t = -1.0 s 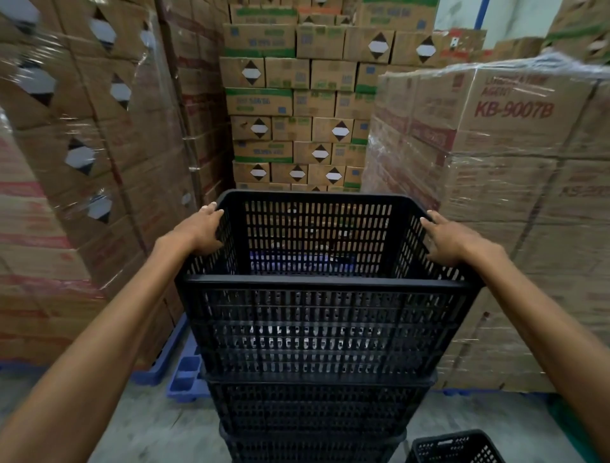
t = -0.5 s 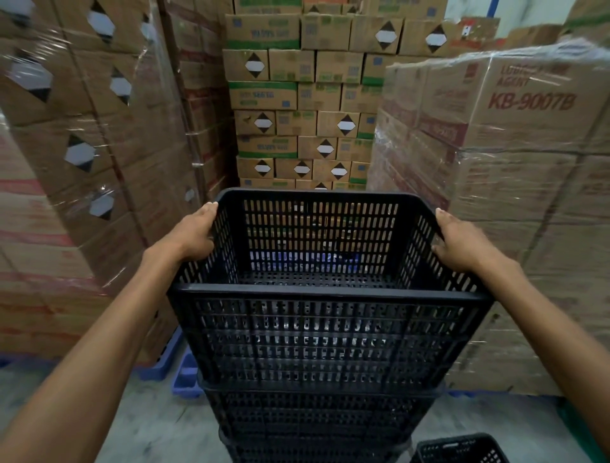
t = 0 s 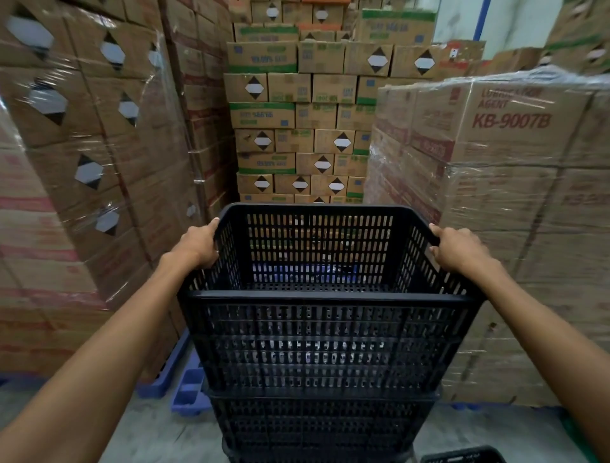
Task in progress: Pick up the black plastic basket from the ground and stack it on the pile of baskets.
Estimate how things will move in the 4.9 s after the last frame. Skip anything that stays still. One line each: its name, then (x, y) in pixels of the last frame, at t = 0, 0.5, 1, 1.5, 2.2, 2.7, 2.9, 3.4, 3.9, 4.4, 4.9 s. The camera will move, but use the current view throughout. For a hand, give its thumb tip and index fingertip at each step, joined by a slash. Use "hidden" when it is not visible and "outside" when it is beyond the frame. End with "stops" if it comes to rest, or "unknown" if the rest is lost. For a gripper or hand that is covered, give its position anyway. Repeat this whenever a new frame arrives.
black plastic basket: (463, 456) (463, 456) (463, 456) (463, 456) (463, 456) (463, 456) outside outside outside outside outside
left hand: (217, 250)/(216, 215) (224, 251)/(215, 216) (221, 252)/(217, 219) (377, 204)/(376, 187) (561, 414)/(558, 420) outside outside/(451, 442) outside/(449, 461) (520, 403)/(510, 392) (588, 269)/(597, 243) (587, 92)/(603, 54)
right hand: (432, 246)/(434, 224) (426, 250)/(435, 222) (411, 261)/(429, 220) (467, 248)/(472, 240) outside outside outside outside outside outside unknown

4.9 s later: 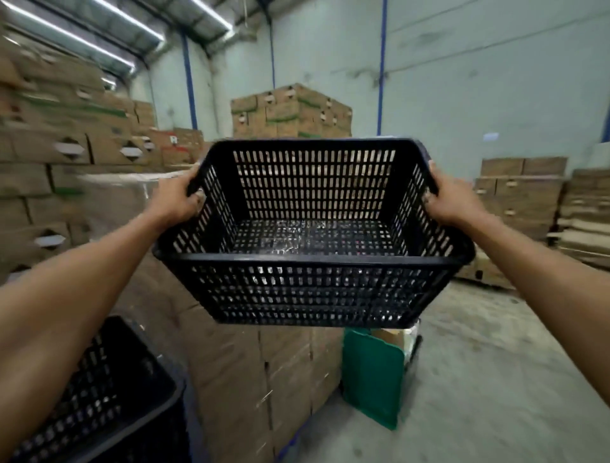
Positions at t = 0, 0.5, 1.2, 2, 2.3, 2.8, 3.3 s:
black plastic basket: (313, 232) (110, 193) outside outside outside outside outside
left hand: (200, 195)/(201, 170) outside unknown
right hand: (428, 196)/(430, 163) (255, 136)/(244, 105) (92, 205)/(90, 186) (109, 218)/(99, 202) (106, 220)/(99, 201) (78, 228)/(90, 197) (77, 231)/(85, 196)

